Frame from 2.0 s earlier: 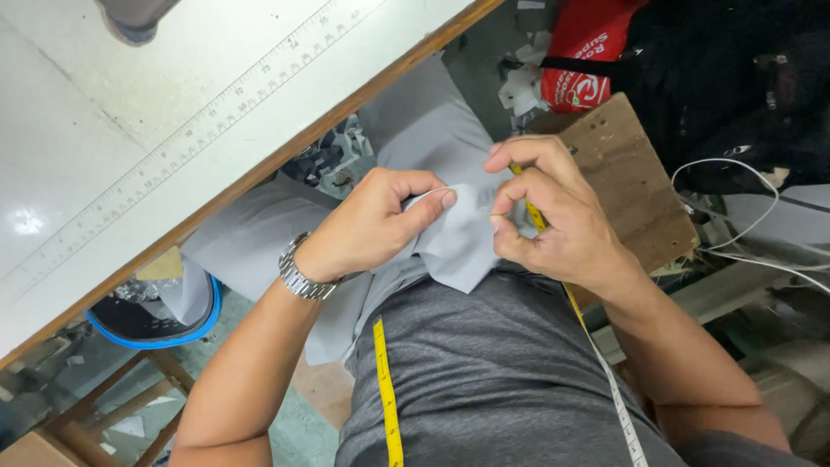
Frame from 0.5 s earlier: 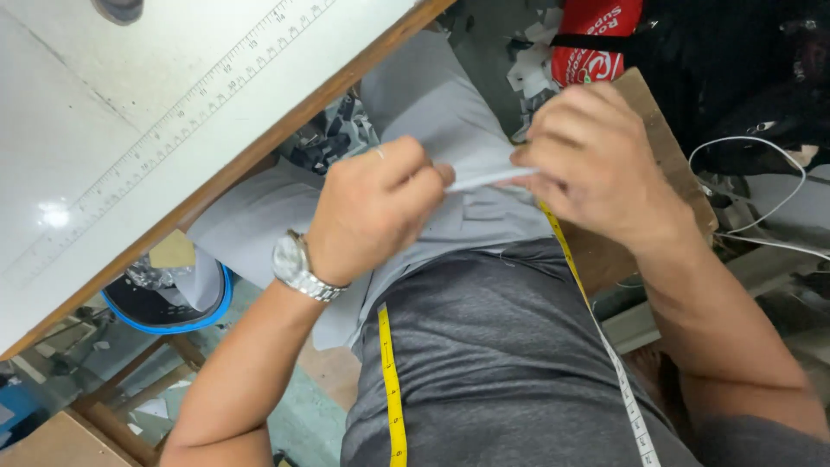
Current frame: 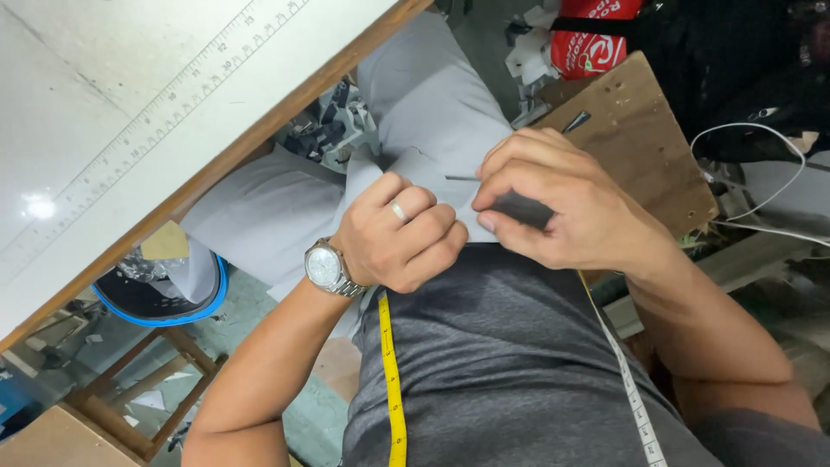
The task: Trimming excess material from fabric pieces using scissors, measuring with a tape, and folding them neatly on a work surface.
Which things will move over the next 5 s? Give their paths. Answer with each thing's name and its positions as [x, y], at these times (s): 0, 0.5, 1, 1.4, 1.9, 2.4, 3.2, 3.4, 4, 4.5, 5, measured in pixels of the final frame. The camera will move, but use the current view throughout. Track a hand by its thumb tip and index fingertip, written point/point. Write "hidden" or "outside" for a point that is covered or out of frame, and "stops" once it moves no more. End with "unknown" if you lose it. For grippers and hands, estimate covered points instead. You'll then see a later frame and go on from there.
light gray fabric piece: [438, 192] [443, 208] [449, 200] [465, 194] [463, 175] [456, 192] [462, 194] [460, 188] [442, 173] [441, 189] [422, 177]
left hand: [454, 221]/[451, 230] [457, 225]/[448, 235] [465, 220]/[457, 231] [424, 186]/[445, 158] [449, 157]/[430, 195] [454, 160]/[428, 196] [434, 164]/[456, 185] [447, 188]/[453, 168] [469, 216]/[463, 228] [475, 235]/[466, 245] [473, 225]/[460, 238]
right hand: [476, 213]/[481, 207] [495, 212]/[498, 211] [520, 230]/[520, 234] [475, 227]/[481, 145] [484, 195]/[493, 126] [476, 168]/[484, 168] [540, 187]/[476, 162] [504, 168]/[493, 170] [495, 200]/[497, 197] [516, 195]/[522, 201] [500, 196]/[498, 197]

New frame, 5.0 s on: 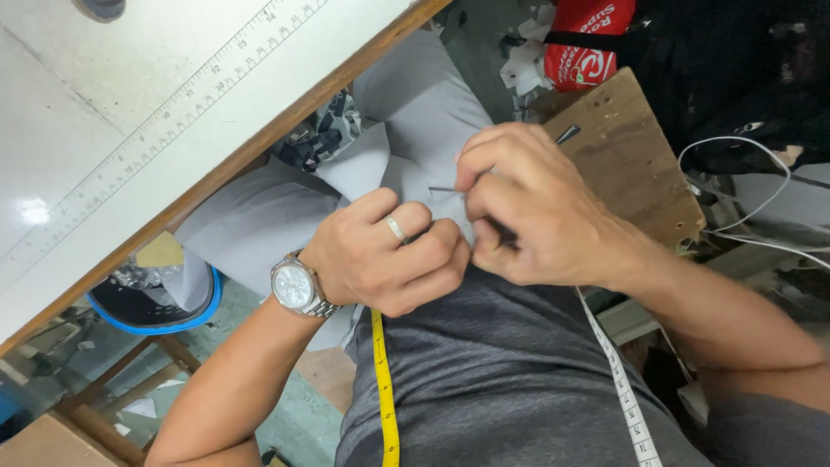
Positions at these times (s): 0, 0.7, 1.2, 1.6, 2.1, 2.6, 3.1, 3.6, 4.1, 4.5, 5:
light gray fabric piece: [412, 192] [448, 192] [441, 184] [448, 188] [426, 188] [423, 191] [442, 194] [415, 198] [425, 225] [418, 217] [448, 198]
left hand: [461, 239]/[449, 252] [422, 201]/[408, 224] [418, 198]/[411, 213] [436, 189]/[445, 174] [426, 148]/[422, 189] [426, 144]/[418, 189] [432, 153]/[431, 190] [411, 173]/[412, 199] [438, 202]/[417, 221] [425, 170]/[401, 199] [437, 204]/[435, 214]
right hand: [488, 211]/[486, 212] [502, 201]/[488, 184] [476, 200]/[484, 199] [456, 168]/[460, 158] [451, 213]/[454, 179] [442, 162]/[447, 173] [451, 193]/[460, 148] [506, 156]/[498, 150] [527, 182]/[524, 177] [515, 174]/[514, 185] [499, 204]/[500, 186]

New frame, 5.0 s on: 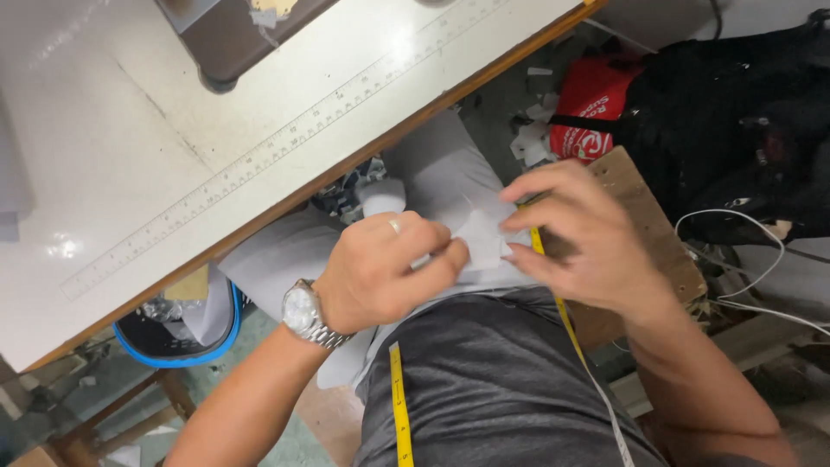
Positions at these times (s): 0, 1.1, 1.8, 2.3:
light gray fabric piece: [464, 236] [437, 240] [421, 225] [423, 227]
left hand: [455, 241]/[453, 249] [422, 240]/[421, 251] [453, 258]/[448, 266] [413, 253]/[420, 259]
right hand: [507, 245]/[508, 230] [542, 199]/[550, 201] [476, 274]/[472, 257] [524, 210]/[530, 213]

